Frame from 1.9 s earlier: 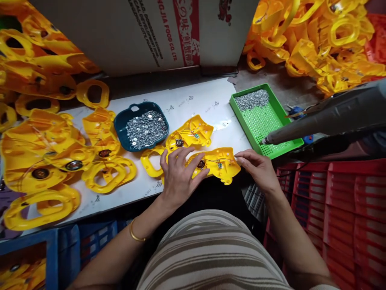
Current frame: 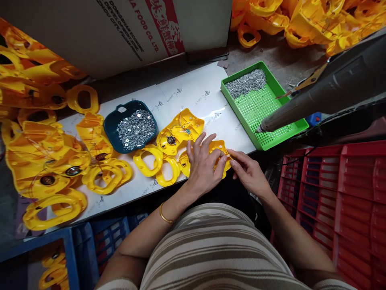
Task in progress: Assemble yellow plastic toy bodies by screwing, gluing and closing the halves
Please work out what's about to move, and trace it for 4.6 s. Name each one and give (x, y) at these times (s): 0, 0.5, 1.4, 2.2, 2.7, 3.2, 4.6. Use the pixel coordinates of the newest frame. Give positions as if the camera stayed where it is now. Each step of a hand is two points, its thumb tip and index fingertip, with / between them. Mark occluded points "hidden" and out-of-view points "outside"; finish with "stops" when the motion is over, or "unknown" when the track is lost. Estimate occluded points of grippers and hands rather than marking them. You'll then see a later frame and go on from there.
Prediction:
yellow toy shell half with ring handle: (208, 160) (207, 161) (195, 181) (190, 170) stops
yellow toy shell half with ring handle: (175, 136) (175, 136) (175, 136) (180, 133) (183, 133) (186, 133) (181, 135)
left hand: (224, 158)/(223, 159) (223, 160)/(223, 162) (217, 171)/(216, 156) (185, 146)/(183, 136) (184, 121)/(186, 118) (191, 123)/(193, 128) (193, 121)/(191, 107)
right hand: (230, 162)/(224, 150) (226, 159)/(219, 152) (216, 169)/(212, 162) (183, 110)/(177, 108) (185, 117)/(183, 117) (199, 116)/(195, 116) (187, 115)/(192, 122)

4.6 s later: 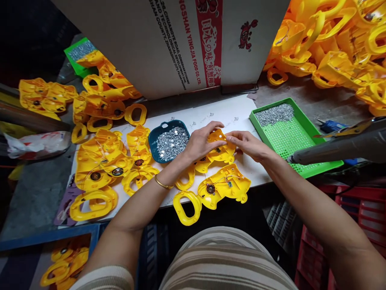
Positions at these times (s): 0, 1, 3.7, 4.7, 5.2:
yellow toy shell half with ring handle: (117, 164) (117, 164) (117, 164) (158, 160) (206, 158)
yellow toy shell half with ring handle: (140, 155) (140, 155) (140, 155) (195, 152) (238, 156)
small round speaker with wires: (139, 163) (139, 163) (139, 163) (191, 161) (232, 161)
small round speaker with wires: (118, 172) (118, 172) (118, 172) (153, 174) (199, 163)
left hand: (226, 142)/(226, 130) (204, 205)/(204, 175) (146, 187)/(139, 178) (161, 198)/(152, 183) (204, 183)/(202, 169)
right hand: (223, 137)/(224, 143) (242, 173)/(237, 167) unknown

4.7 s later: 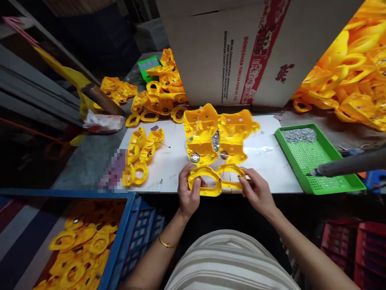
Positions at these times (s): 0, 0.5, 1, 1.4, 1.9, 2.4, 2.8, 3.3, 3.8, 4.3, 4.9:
yellow toy shell half with ring handle: (202, 147) (236, 156) stops
yellow toy shell half with ring handle: (233, 147) (266, 159) (270, 159) (272, 157) (278, 153) (278, 153) (278, 153) (278, 153) (278, 153) (272, 158) (267, 162)
small round speaker with wires: (224, 155) (257, 165) (259, 166) (259, 165) (264, 164) (268, 160) (268, 160) (271, 162) (264, 166) (261, 165) (260, 165)
small round speaker with wires: (195, 157) (229, 160) (232, 162) hidden hidden hidden hidden hidden hidden (232, 163) (232, 163)
left hand: (198, 177)/(191, 164) (231, 177)/(230, 165) (243, 173)/(243, 166) (255, 167)/(253, 161) (264, 165)/(264, 165) (272, 158)/(265, 160) (267, 157)/(266, 159) (272, 158)/(267, 161) (256, 160)/(258, 157) (257, 167)/(257, 155) (256, 165)/(254, 170)
right hand: (240, 178)/(236, 169) (276, 183)/(269, 176) (268, 171)/(262, 166) (265, 169)/(259, 165) (267, 168)/(263, 165) (274, 167)/(271, 159) (273, 166)/(271, 157) (276, 166)/(273, 160) (267, 167)/(267, 165) (263, 166)/(265, 165) (267, 168)/(265, 166)

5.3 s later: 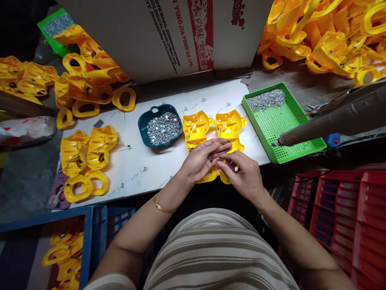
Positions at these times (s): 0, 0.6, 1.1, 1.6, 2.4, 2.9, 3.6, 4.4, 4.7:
left hand: (219, 142)/(225, 141) (229, 144)/(236, 143) (226, 158)/(228, 152) (231, 188)/(231, 174) (233, 190)/(231, 174) (191, 159)/(188, 151) (185, 151)/(186, 149) (195, 152)/(186, 134) (196, 154)/(186, 135)
right hand: (219, 164)/(217, 159) (222, 158)/(223, 156) (237, 154)/(236, 152) (235, 155)/(234, 156) (233, 163)/(231, 153) (193, 150)/(199, 154) (191, 154)/(190, 148) (198, 147)/(201, 145) (197, 149)/(200, 147)

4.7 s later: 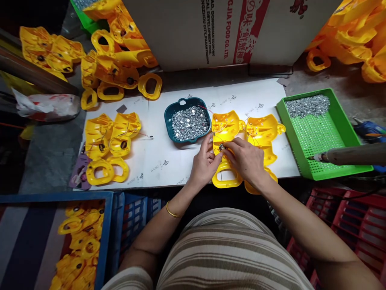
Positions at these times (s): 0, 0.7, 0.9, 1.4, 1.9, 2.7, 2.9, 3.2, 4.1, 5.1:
yellow toy shell half with ring handle: (227, 146) (225, 154) (225, 155) (224, 155) (225, 156) (225, 156) (225, 156) (225, 154) (223, 153) (226, 158)
small round speaker with wires: (222, 148) (221, 155) stops
left hand: (222, 154)/(213, 133) (220, 160)/(213, 141) (219, 161)/(213, 140) (221, 161)/(212, 140) (209, 149)/(215, 143) (224, 160)/(222, 166) (214, 159)/(215, 158) (222, 175)/(213, 169) (219, 172)/(217, 174) (218, 163)/(217, 160)
right hand: (223, 149)/(224, 147) (225, 159)/(224, 156) (226, 160)/(224, 158) (215, 130)/(214, 132) (221, 151)/(218, 150) (231, 157)/(224, 153) (234, 158)/(231, 155) (228, 167)/(226, 167) (227, 177)/(222, 168) (218, 149)/(218, 150)

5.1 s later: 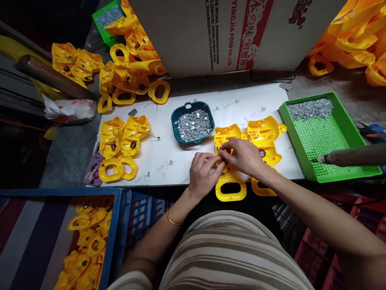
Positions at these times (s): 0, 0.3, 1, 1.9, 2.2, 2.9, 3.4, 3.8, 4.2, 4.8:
small round speaker with wires: (226, 157) (226, 157) (226, 157) (226, 157) (226, 157) (226, 157) (231, 165) (232, 166) (230, 164) (227, 165)
left hand: (221, 163)/(220, 160) (226, 155)/(220, 149) (222, 150)/(226, 149) (220, 156)/(220, 153) (221, 148)/(222, 140) (226, 145)/(224, 143) (227, 161)/(226, 141) (234, 154)/(234, 140) (232, 151)/(236, 146) (231, 149)/(231, 144)
right hand: (221, 150)/(222, 151) (224, 143)/(230, 147) (233, 149)/(230, 147) (234, 139)/(231, 142) (233, 140)/(225, 144) (231, 142)/(234, 150) (241, 144)/(240, 147) (236, 145)/(238, 149) (239, 144)/(239, 146) (241, 151)/(239, 147)

